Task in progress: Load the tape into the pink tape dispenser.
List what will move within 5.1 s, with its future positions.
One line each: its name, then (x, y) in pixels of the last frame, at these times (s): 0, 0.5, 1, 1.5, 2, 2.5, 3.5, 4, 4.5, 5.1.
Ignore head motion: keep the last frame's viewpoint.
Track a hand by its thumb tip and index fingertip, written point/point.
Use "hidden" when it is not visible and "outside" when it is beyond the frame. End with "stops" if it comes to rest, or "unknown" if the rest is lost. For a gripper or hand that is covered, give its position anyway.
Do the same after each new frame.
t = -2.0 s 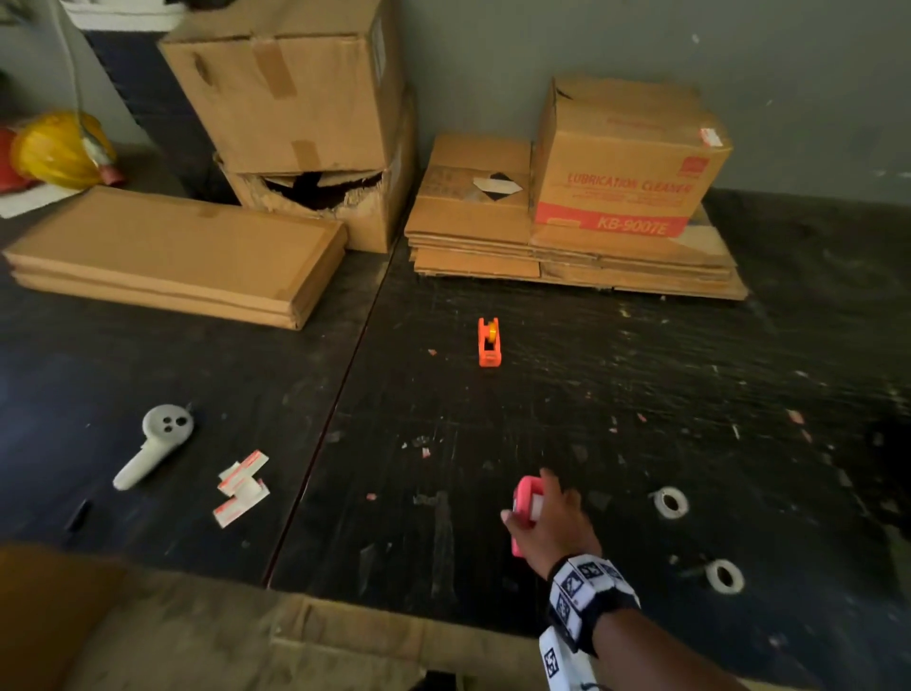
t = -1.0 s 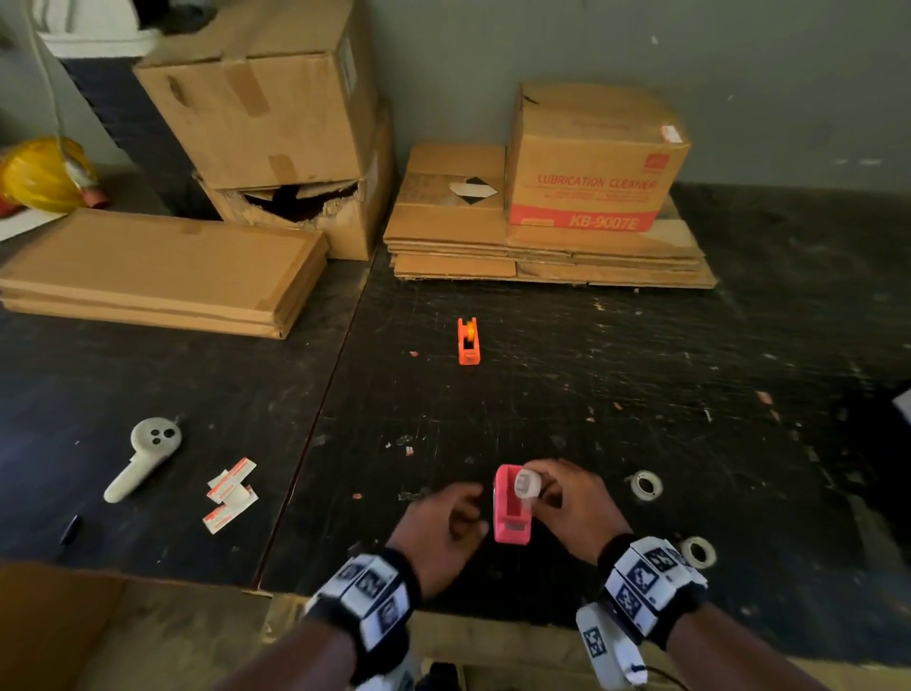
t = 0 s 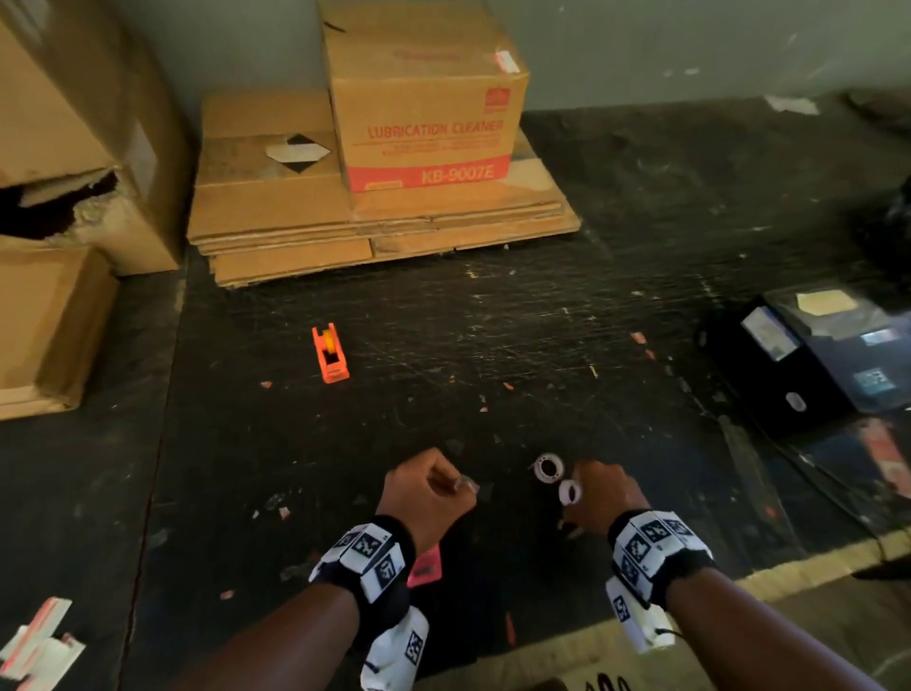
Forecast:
pink tape dispenser: (426, 564) (426, 564) (426, 564) (426, 564) (426, 564) (426, 564) (410, 540) (412, 541) (421, 539) (428, 538)
clear tape roll: (548, 467) (547, 469) (462, 476) (397, 485) (390, 479) (397, 481) (422, 523) stops
small translucent tape spindle: (467, 486) (483, 489) (435, 479) (383, 488) (381, 481) (388, 482) hidden hidden hidden hidden
left hand: (471, 489)/(461, 483) (480, 493)/(479, 480) (426, 482)/(429, 468) (374, 488)/(380, 476) (373, 484)/(379, 472) (385, 486)/(390, 472) (369, 523)/(401, 508) (392, 536)/(421, 507) (400, 536)/(418, 508) (400, 533)/(418, 506)
right hand: (565, 508)/(571, 486) (546, 493)/(537, 454) (463, 469)/(450, 468) (396, 495)/(384, 470) (390, 490)/(381, 459) (391, 481)/(393, 460) (412, 521)/(417, 515) (407, 530)/(413, 525) (426, 535)/(426, 567) (436, 574)/(435, 594)

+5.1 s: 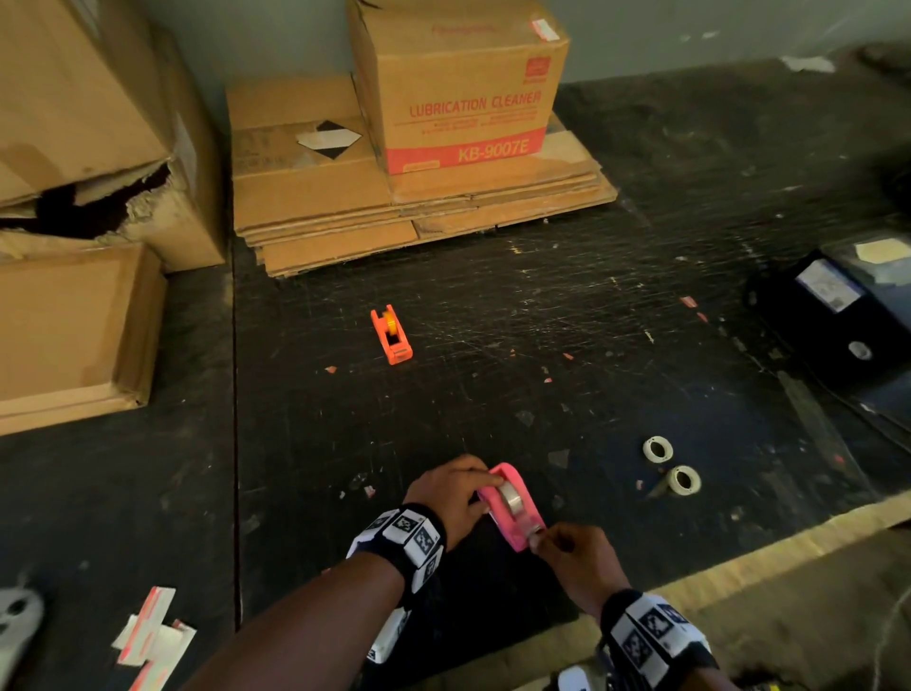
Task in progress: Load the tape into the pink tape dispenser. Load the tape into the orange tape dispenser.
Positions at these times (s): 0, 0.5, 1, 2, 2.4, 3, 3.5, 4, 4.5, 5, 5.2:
pink tape dispenser: (512, 506) (507, 496) (481, 422) (441, 309) stops
orange tape dispenser body: (391, 335) (391, 335) (391, 335) hidden hidden hidden (485, 524) (502, 489) (513, 502) (589, 489) (654, 494)
orange dispenser side cover: (382, 336) (382, 336) (382, 336) hidden hidden hidden (471, 523) (472, 481) (428, 499) (409, 522) (409, 522)
clear tape roll: (510, 497) (509, 493) (482, 417) (441, 301) stops
yellow tape roll: (391, 325) (391, 325) (391, 325) hidden hidden hidden (484, 506) (500, 461) (505, 480) (563, 468) (602, 480)
right hand: (531, 537)/(535, 556) (492, 513)/(526, 463) unknown

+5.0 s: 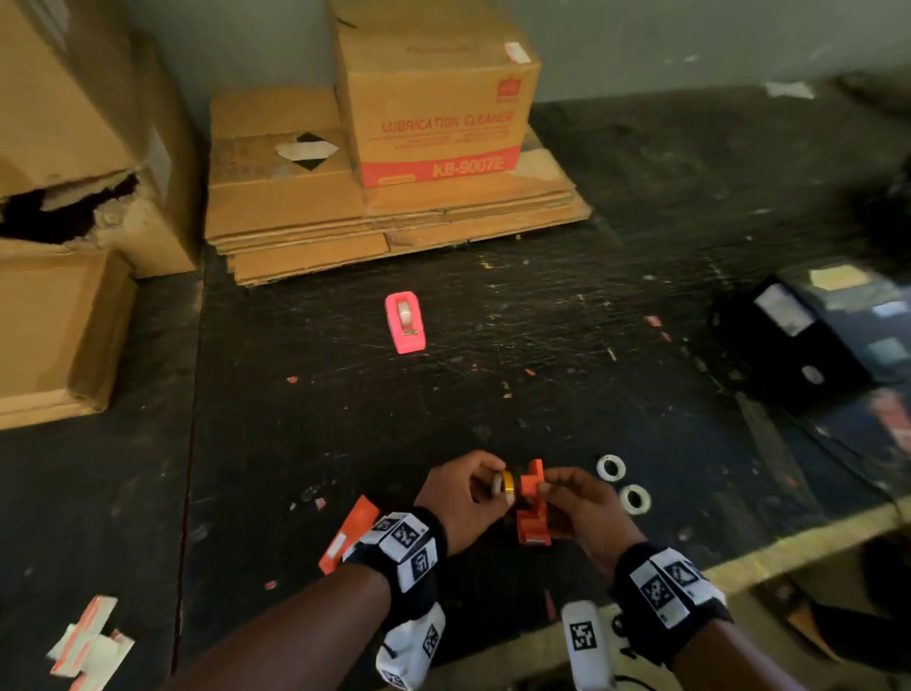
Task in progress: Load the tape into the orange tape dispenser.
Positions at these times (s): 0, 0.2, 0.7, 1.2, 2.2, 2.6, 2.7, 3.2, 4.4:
orange tape dispenser body: (534, 507) (598, 513) (700, 534) (717, 533) (475, 451) (413, 453) (407, 458) (382, 477) (404, 485)
orange dispenser side cover: (349, 533) (349, 533) (349, 533) (349, 533) (349, 533) (349, 533) (349, 533) (349, 533) (346, 477)
clear tape roll: (635, 499) (635, 499) (635, 499) (633, 491) (452, 440) (393, 437) (388, 442) (365, 452) (402, 464)
yellow tape roll: (505, 486) (546, 498) (553, 506) (559, 513) stops
left hand: (510, 495)/(506, 468) (560, 511)/(557, 478) (621, 523)/(593, 480) (646, 503)/(621, 478) (458, 453)/(457, 410) (389, 439)/(392, 407) (386, 444)/(385, 414) (371, 464)/(365, 438) (360, 457)/(348, 449)
right hand: (538, 491)/(535, 485) (603, 492)/(599, 490) (701, 513)/(695, 511) (717, 511)/(712, 507) (474, 433)/(468, 428) (414, 430)/(404, 429) (406, 435)/(396, 435) (387, 454)/(377, 460) (411, 462)/(407, 468)

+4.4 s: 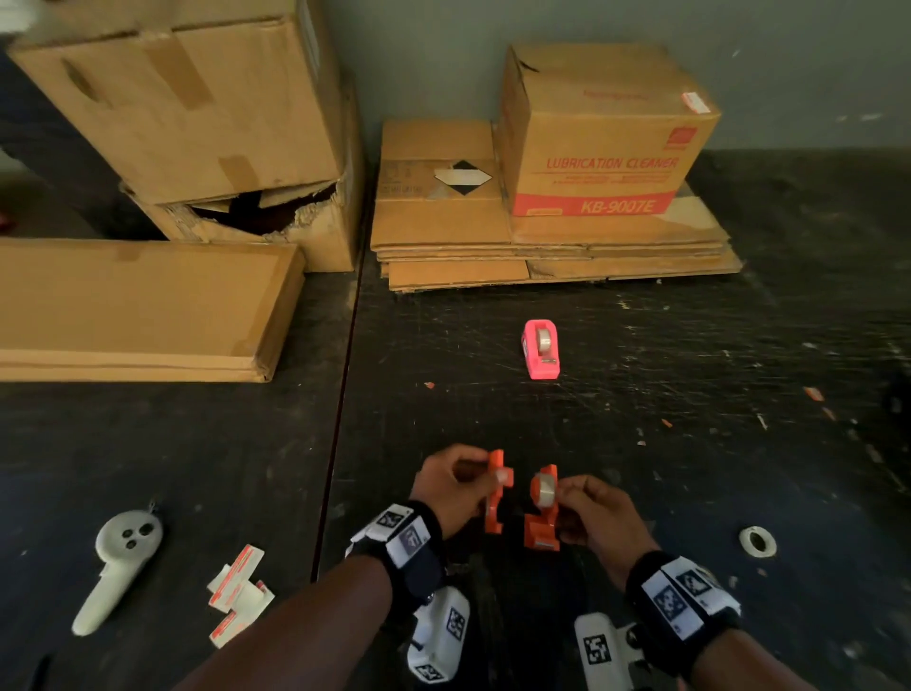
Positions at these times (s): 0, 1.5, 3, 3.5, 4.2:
orange tape dispenser body: (544, 511) (511, 511) (517, 515) stops
orange dispenser side cover: (495, 490) (498, 512) (503, 513) stops
clear tape roll: (542, 490) (510, 497) (514, 497) stops
left hand: (509, 474)/(495, 463) (496, 504)/(499, 480) (505, 515)/(511, 485) (509, 516)/(514, 478) (510, 518)/(508, 467)
right hand: (553, 490)/(548, 495) (524, 489)/(525, 507) (516, 499)/(516, 513) (521, 509)/(517, 528) (551, 559)/(547, 556)

